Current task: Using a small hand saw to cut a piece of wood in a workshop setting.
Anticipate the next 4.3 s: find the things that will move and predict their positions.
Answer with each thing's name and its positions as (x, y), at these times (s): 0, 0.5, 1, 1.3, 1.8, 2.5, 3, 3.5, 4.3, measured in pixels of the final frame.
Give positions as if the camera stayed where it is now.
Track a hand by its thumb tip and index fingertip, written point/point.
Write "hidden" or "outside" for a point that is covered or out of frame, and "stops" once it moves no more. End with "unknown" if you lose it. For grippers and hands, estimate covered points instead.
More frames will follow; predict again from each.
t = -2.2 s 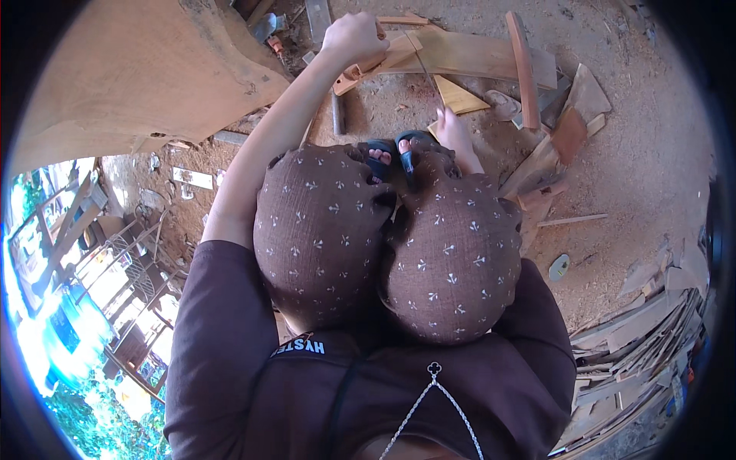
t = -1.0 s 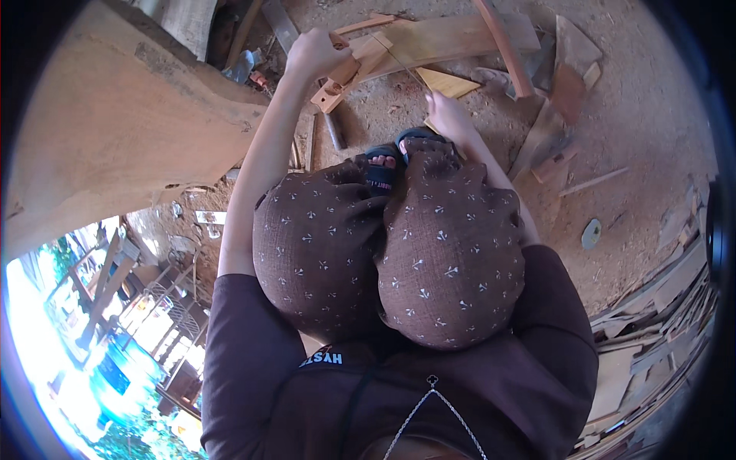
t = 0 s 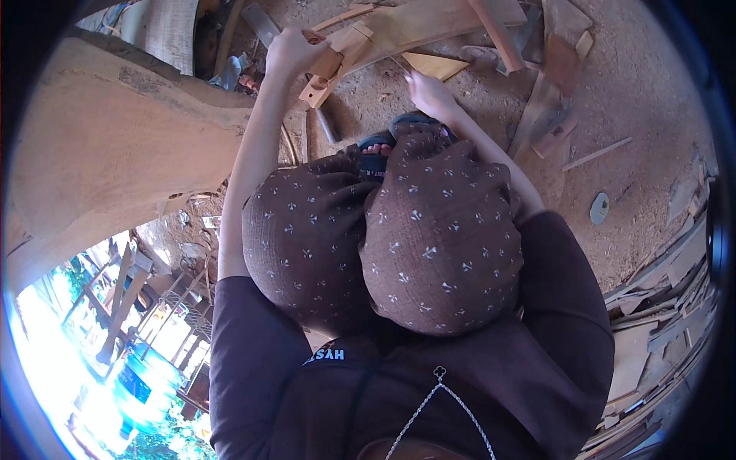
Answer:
small hand saw: (389, 56) (396, 69) (399, 66) (390, 59) (410, 67) (386, 44) (380, 42) (382, 40) (393, 56)
right hand: (410, 81)/(411, 78) (417, 94)/(422, 97) (419, 89)/(424, 94) (404, 82)/(409, 85) (428, 94)/(434, 94) (402, 62)/(408, 67) (395, 56)/(401, 57) (399, 55)/(406, 57) (418, 82)/(426, 86)

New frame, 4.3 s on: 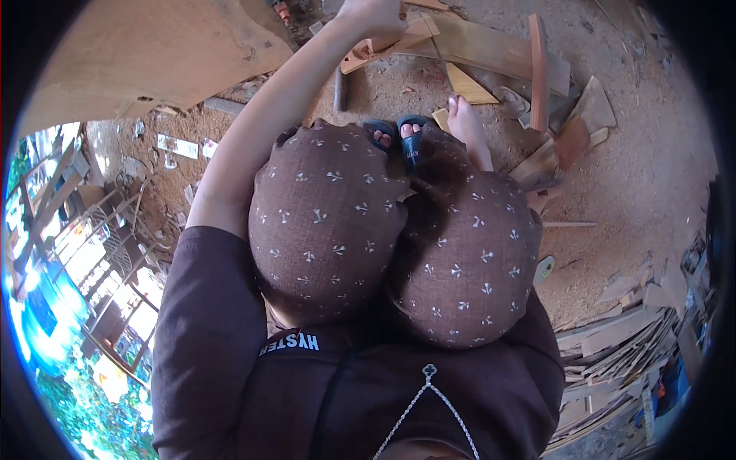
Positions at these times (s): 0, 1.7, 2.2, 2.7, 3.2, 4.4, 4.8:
small hand saw: (440, 62) (439, 43) (439, 41) (435, 45) (436, 42) (440, 40) (441, 51)
left hand: (399, 23)/(391, 22) (407, 17)/(401, 15) (408, 16)/(401, 9) (405, 15)/(397, 8) (408, 18)/(393, 16) (411, 18)/(396, 16) (410, 22)/(398, 23)
right hand: (450, 97)/(453, 103) (439, 70)/(442, 78) (441, 72)/(443, 81) (435, 75)/(438, 83) (440, 69)/(443, 77) (444, 62)/(447, 70) (448, 78)/(451, 84)

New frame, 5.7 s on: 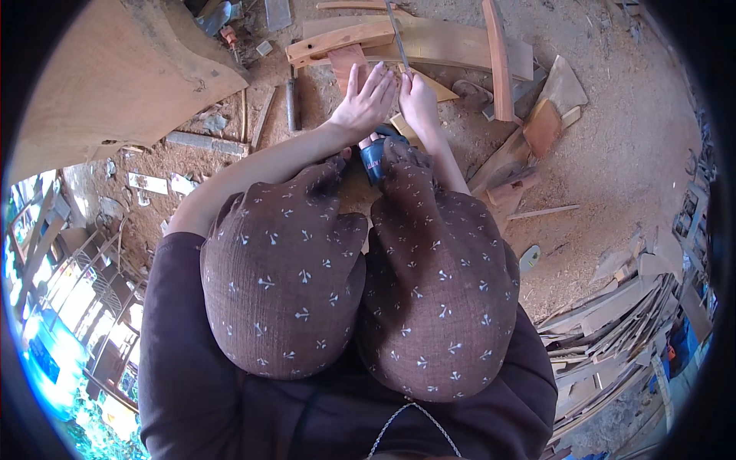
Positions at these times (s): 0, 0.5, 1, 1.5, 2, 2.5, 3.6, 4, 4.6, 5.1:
small hand saw: (399, 41) (418, 31) (402, 39) (400, 42) (405, 44) (405, 41) (401, 53) (406, 61) stops
T-shaped joined wooden piece: (346, 49) (347, 44) (348, 45) (356, 48) (360, 51) (358, 47) (355, 53) (359, 50) (361, 47) (359, 55)
left hand: (383, 107)/(395, 80) (382, 102)/(393, 77) (379, 103)/(395, 75) (364, 34)/(344, 24) (365, 31)/(343, 24) (362, 30)/(341, 22) (355, 32)/(341, 19) (360, 34)/(347, 23) (360, 30)/(347, 22) (365, 40)/(352, 29)
right hand: (403, 76)/(406, 84) (422, 59)/(422, 67) (405, 72)/(409, 80) (403, 71)/(407, 82) (410, 75)/(415, 84) (413, 70)/(418, 80) (407, 82)/(410, 92) (408, 93)/(412, 101) (417, 98)/(419, 105) (414, 107)/(415, 116)

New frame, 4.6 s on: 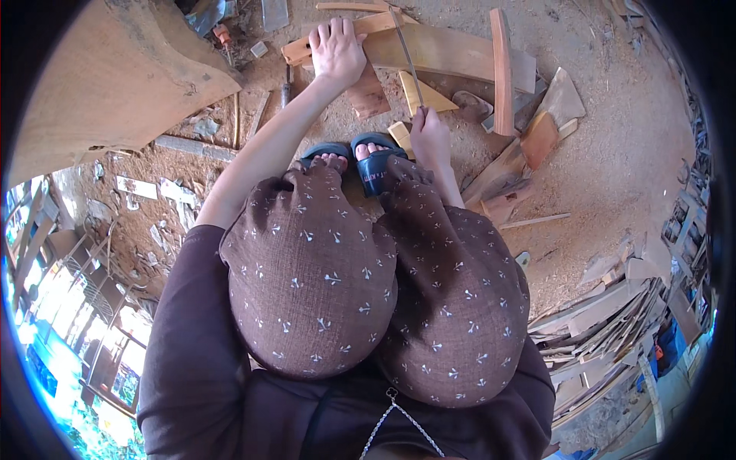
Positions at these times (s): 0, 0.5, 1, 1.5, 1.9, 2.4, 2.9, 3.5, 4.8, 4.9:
small hand saw: (411, 69) (409, 73) (410, 76) (407, 65) (409, 55) (409, 46) (407, 53) (412, 74) (405, 42) (411, 67)
right hand: (417, 108)/(418, 114) (414, 118)/(413, 126) (413, 114)/(415, 121) (409, 104)/(412, 109) (409, 91)/(411, 98) (408, 75)/(412, 85) (406, 81)/(409, 90) (414, 107)/(416, 116) (406, 72)/(410, 82) (412, 105)/(415, 112)

